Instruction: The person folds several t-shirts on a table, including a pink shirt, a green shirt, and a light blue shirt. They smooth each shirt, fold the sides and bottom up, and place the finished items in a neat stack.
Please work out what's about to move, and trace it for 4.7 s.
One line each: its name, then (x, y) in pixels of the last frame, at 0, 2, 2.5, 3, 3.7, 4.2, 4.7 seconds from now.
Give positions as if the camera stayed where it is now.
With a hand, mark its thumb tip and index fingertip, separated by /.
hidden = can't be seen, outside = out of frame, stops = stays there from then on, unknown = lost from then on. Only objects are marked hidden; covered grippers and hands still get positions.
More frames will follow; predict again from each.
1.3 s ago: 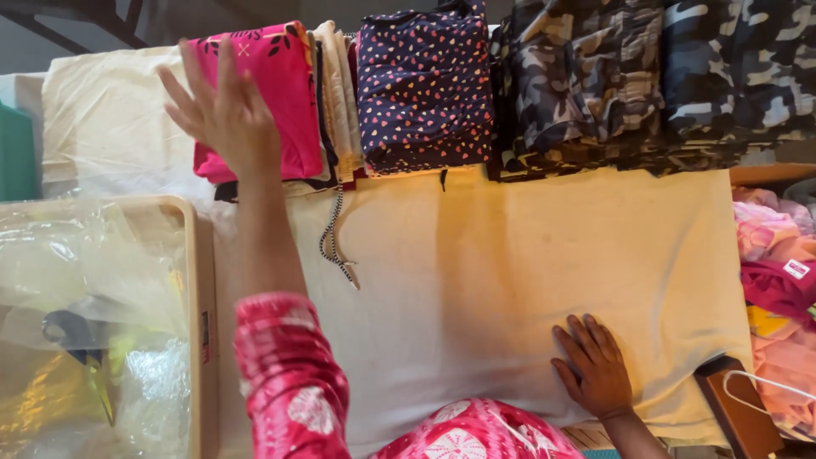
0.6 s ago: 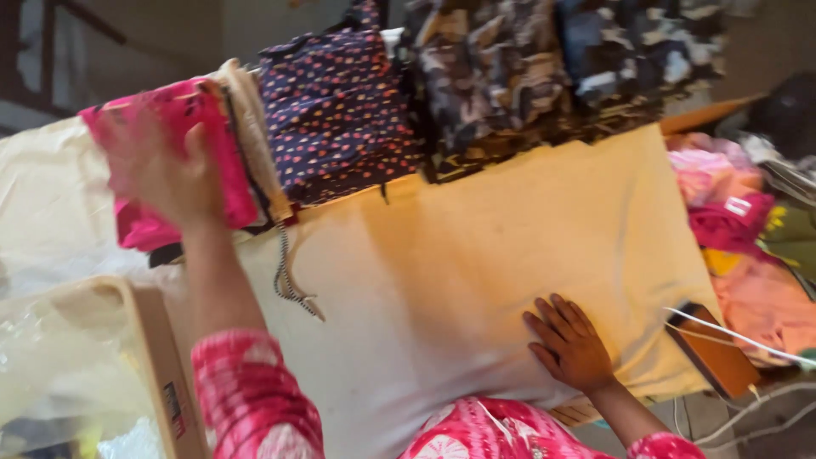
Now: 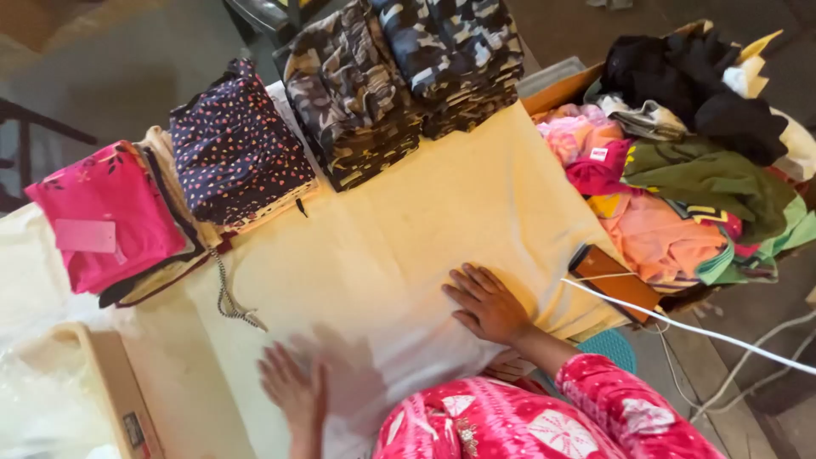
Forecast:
olive green t-shirt with yellow flower print: (711, 182) hidden (568, 377) (536, 388) (568, 412) outside (527, 289)
left hand: (322, 360)/(273, 346) (455, 394)/(416, 372) (465, 411)/(397, 387) (457, 440)/(435, 429) (545, 455)/(547, 424) outside outside/(179, 453)

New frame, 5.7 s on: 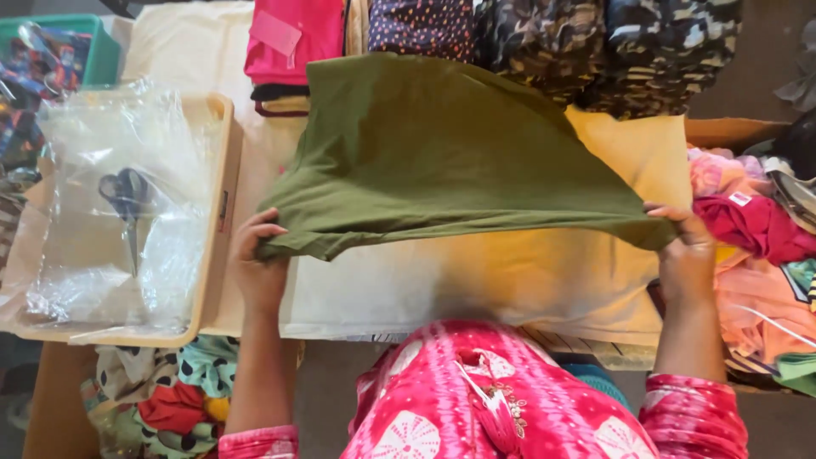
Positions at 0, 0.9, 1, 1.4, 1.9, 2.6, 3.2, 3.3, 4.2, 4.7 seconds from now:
olive green t-shirt with yellow flower print: (446, 159) (465, 223) (466, 216) (471, 193) (471, 194) (470, 207) (462, 209) (465, 212) (467, 231) (461, 229)
left hand: (290, 240)/(279, 233) (316, 336)/(325, 325) (317, 325)/(326, 310) (315, 224)/(290, 208) (325, 237)/(307, 232) (308, 270)/(304, 276) (319, 271)/(300, 277) (317, 276)/(297, 282) (366, 240)/(374, 230) (386, 267)/(373, 240)
right hand: (654, 225)/(659, 215) (631, 303)/(618, 284) (634, 295)/(620, 277) (630, 223)/(627, 227) (617, 236)/(625, 231) (623, 246)/(628, 246) (604, 252)/(624, 256) (611, 253)/(625, 259) (591, 253)/(592, 247) (558, 258)/(564, 231)

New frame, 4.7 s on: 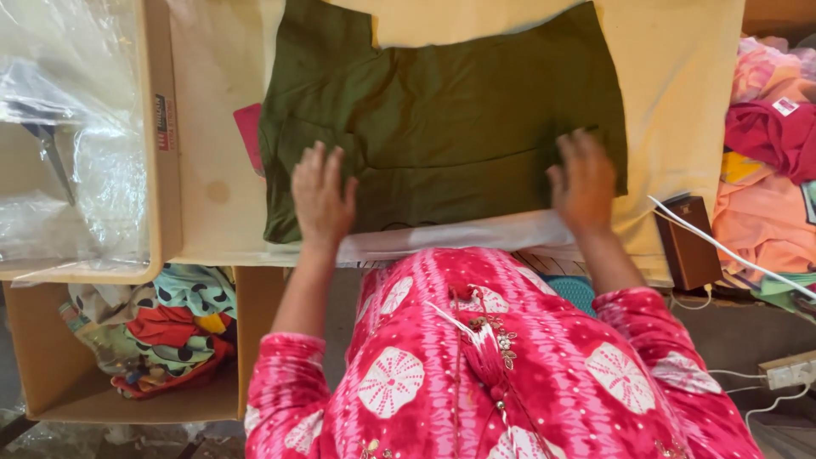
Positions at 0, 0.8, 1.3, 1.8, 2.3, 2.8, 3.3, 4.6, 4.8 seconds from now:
olive green t-shirt with yellow flower print: (446, 134) (446, 134) (446, 134) (440, 131) (451, 149) (448, 158) (441, 153) (399, 161) (382, 162)
left hand: (353, 180)/(335, 148) (369, 204)/(345, 167) (335, 96)/(312, 65) (330, 32)/outside (310, 164)/(319, 165) (331, 211)/(335, 208) (350, 147)/(322, 111) (421, 129)/(446, 122) (410, 136)/(432, 130)
right hand: (552, 169)/(565, 138) (550, 177)/(565, 143) (553, 69)/(567, 42) (566, 43)/(551, 0) (610, 115)/(598, 108) (604, 158)/(586, 150) (549, 121)/(564, 84) (495, 160)/(507, 119) (462, 179)/(463, 146)

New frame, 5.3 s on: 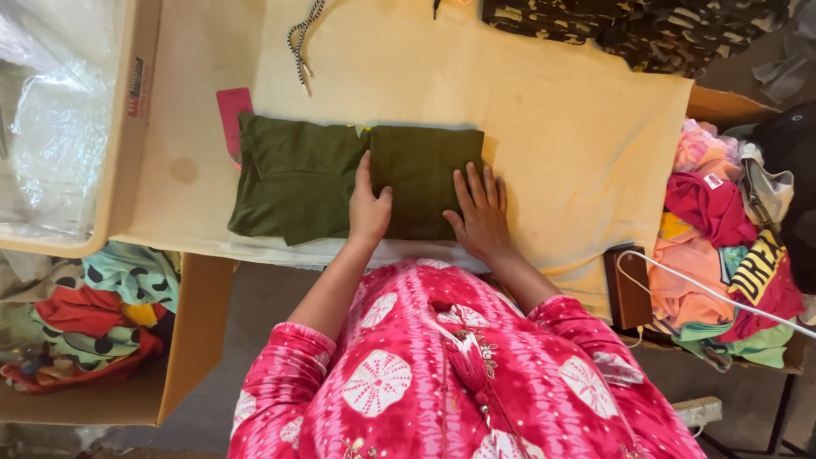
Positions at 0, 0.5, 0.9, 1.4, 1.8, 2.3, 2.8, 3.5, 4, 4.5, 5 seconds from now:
olive green t-shirt with yellow flower print: (361, 181) (361, 181) (365, 178) (379, 175) (434, 160) (434, 160) (430, 157) (384, 173) (383, 174) (383, 184) (432, 174)
left hand: (387, 186)/(366, 151) (427, 179)/(414, 131) (427, 195)/(400, 142) (404, 240)/(383, 203) (399, 244)/(389, 215) (396, 241)/(388, 215) (407, 208)/(405, 194) (354, 177)/(351, 156) (391, 212)/(368, 171) (395, 213)/(402, 177) (370, 155)/(358, 144)
right hand: (445, 211)/(459, 171) (454, 166)/(463, 127) (475, 196)/(489, 189) (491, 185)/(480, 161) (562, 182)/(568, 168) (546, 188)/(556, 197) (527, 176)/(529, 162) (445, 204)/(443, 179) (436, 204)/(446, 200) (454, 208)/(452, 185) (483, 208)/(489, 190)

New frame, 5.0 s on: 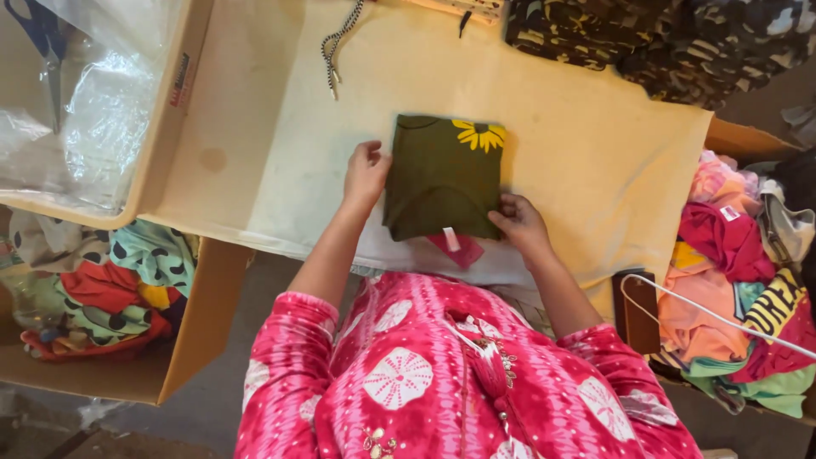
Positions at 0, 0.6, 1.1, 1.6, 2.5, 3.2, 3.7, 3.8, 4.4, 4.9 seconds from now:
left hand: (387, 153)/(377, 143) (388, 185)/(384, 170) (395, 191)/(393, 175) (391, 183)/(383, 175) (476, 167)/(471, 119) (425, 203)/(393, 170) (412, 199)/(402, 198) (401, 197)/(392, 191) (399, 202)/(387, 191) (402, 208)/(391, 190)
right hand: (492, 213)/(499, 197) (412, 239)/(396, 211) (440, 184)/(443, 175) (465, 208)/(469, 203) (478, 178)/(496, 146) (487, 203)/(516, 172) (491, 195)/(496, 186) (490, 199)/(509, 181) (474, 246)/(473, 241) (459, 213)/(470, 210)

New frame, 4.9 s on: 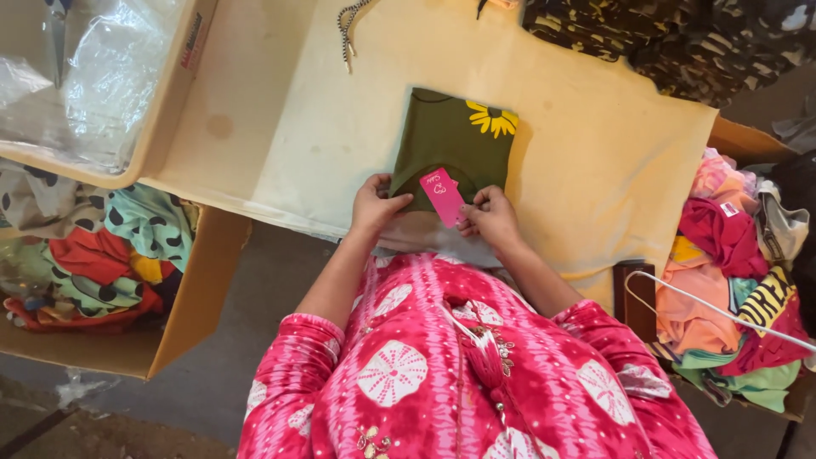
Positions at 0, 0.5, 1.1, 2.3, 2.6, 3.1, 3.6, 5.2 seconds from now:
olive green t-shirt with yellow flower print: (454, 153) (454, 154) (449, 156) (443, 161) (405, 163) (322, 22) outside outside
left hand: (408, 195)/(397, 177) (410, 200)/(397, 179) (408, 203)/(397, 184) (426, 176)/(442, 177) (396, 177)/(404, 172) (323, 18)/(336, 14) outside outside
right hand: (464, 205)/(475, 202) (467, 192)/(477, 192) (438, 189)/(452, 186) (464, 201)/(451, 201) (494, 230)/(490, 227) (506, 235)/(499, 233) (494, 243)/(490, 244) (496, 236)/(491, 239)

